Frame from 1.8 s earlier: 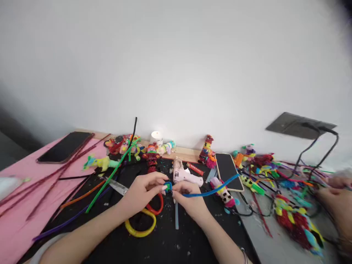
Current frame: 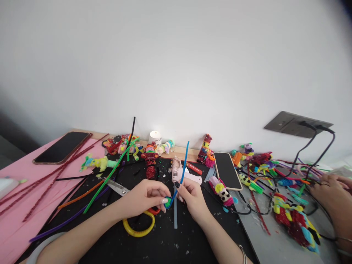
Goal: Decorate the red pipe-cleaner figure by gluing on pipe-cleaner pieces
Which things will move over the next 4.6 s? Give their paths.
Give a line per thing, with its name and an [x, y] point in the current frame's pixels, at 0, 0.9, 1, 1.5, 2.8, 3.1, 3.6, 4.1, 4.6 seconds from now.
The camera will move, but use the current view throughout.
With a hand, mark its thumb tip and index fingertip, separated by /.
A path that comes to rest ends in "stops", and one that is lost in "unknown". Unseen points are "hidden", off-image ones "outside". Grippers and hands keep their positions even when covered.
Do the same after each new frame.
small green and blue pipe-cleaner coil: [168, 202] [152, 163] [150, 161] [136, 150] [152, 172] [154, 176] stops
blue pipe cleaner: [184, 170] [152, 138] [147, 133] [126, 117] [151, 139] [153, 140] [156, 140] [156, 141] [155, 148]
scissors with yellow and red handles: [134, 205] [131, 201] [130, 201] [156, 210] [178, 190] [176, 191] [176, 191] [176, 192] [180, 191]
left hand: [170, 200]/[170, 200] [151, 163]/[148, 159] [148, 161]/[144, 156] [133, 151]/[130, 147] [151, 171]/[147, 169] [152, 174]/[149, 171] stops
right hand: [177, 182]/[178, 195] [147, 216]/[142, 205] [146, 217]/[140, 200] [175, 220]/[183, 219] [175, 196]/[186, 195] [173, 197]/[183, 196] [172, 198]/[183, 197] [171, 199]/[184, 199] [174, 192]/[188, 197]

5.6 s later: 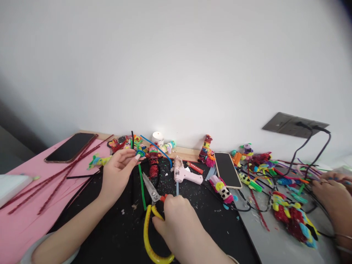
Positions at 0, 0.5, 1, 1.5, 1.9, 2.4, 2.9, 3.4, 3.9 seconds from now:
small green and blue pipe-cleaner coil: [141, 154] [140, 154] [147, 160] [165, 181] [165, 186] [165, 187] [166, 184] stops
scissors with yellow and red handles: [155, 202] [136, 204] [133, 206] [130, 207] stops
left hand: [140, 156]/[135, 153] [140, 156]/[135, 152] [146, 160]/[142, 157] [163, 182]/[161, 180] [163, 186]/[160, 198] [164, 189]/[159, 200] [164, 186]/[162, 193] [163, 177]/[160, 190] [163, 181]/[160, 190]
right hand: [160, 212]/[161, 217] [138, 208]/[140, 215] unknown

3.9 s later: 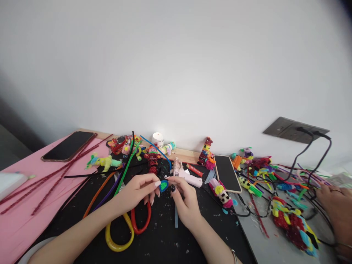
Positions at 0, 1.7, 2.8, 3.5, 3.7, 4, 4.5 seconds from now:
small green and blue pipe-cleaner coil: [163, 186] [159, 178] [182, 182] stops
red lighter: [195, 170] [196, 165] [190, 186] stops
left hand: [162, 183]/[159, 193] [157, 177]/[153, 188] [181, 180]/[177, 190] stops
right hand: [173, 189]/[167, 181] [191, 169]/[192, 166] [190, 178]/[189, 196] [190, 176]/[189, 195] unknown

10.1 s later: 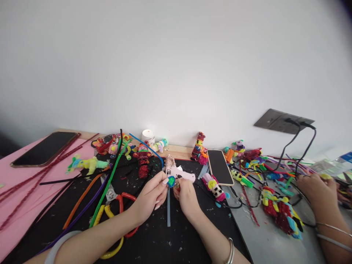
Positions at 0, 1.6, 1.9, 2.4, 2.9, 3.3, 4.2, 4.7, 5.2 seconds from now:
small green and blue pipe-cleaner coil: [171, 181] [169, 175] [169, 174] [170, 174] [172, 175] stops
red lighter: [178, 185] [184, 180] [183, 182] [185, 181] [186, 180] stops
left hand: [168, 179]/[165, 190] [167, 176]/[166, 185] [166, 176]/[165, 185] [168, 177]/[166, 186] [171, 179]/[170, 181] [169, 178]/[168, 177] stops
right hand: [178, 179]/[180, 193] [174, 179]/[176, 182] [169, 182]/[172, 180] [173, 180]/[174, 178] [174, 177]/[175, 178] [172, 179]/[174, 178] [176, 176]/[176, 177] stops

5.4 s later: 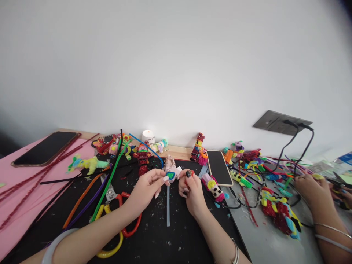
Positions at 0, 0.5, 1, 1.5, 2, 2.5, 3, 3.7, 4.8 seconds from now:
small green and blue pipe-cleaner coil: [171, 175] [174, 181] [175, 182] [175, 181] [174, 182] [176, 183] stops
red lighter: [187, 178] [183, 185] stops
left hand: [169, 176]/[168, 177] [173, 181]/[173, 183] [174, 182]/[173, 185] [174, 181]/[172, 185] [173, 181]/[171, 186] [174, 183]/[172, 187] stops
right hand: [186, 173]/[182, 178] [185, 175]/[182, 193] [181, 177]/[181, 193] [182, 175]/[182, 193] [182, 177]/[182, 193] [181, 178]/[182, 193] [181, 174]/[181, 191] [182, 174]/[182, 193] [181, 179]/[182, 194]

